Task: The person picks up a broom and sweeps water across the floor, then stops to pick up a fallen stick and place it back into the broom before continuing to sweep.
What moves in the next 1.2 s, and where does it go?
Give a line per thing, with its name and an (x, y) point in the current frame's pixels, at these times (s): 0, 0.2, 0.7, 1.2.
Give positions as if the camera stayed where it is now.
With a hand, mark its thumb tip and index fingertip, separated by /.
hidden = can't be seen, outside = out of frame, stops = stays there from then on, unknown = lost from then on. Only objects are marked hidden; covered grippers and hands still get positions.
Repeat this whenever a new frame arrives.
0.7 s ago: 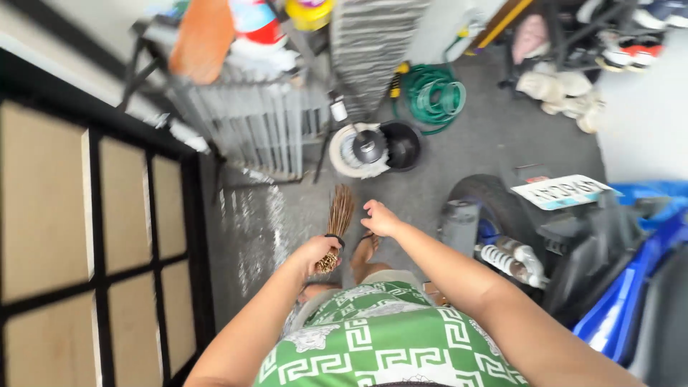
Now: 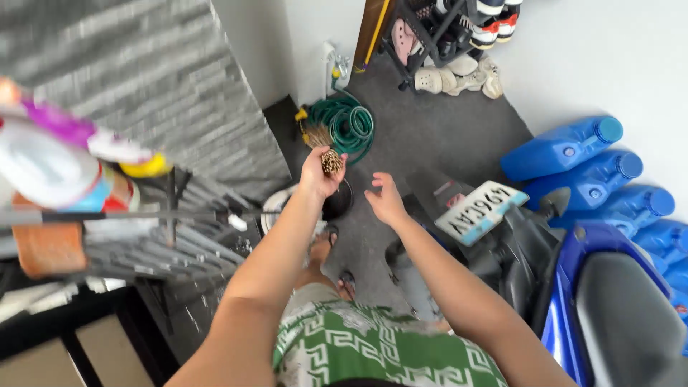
brown stick broom: (325, 151) (317, 116) (286, 63) (286, 63)
left hand: (328, 153)/(334, 157) (315, 108)/(324, 109) (305, 83)/(317, 85) (463, 189)/(464, 197)
right hand: (367, 195)/(377, 177) (362, 172)/(372, 155) (362, 149)/(370, 139) (461, 194)/(472, 184)

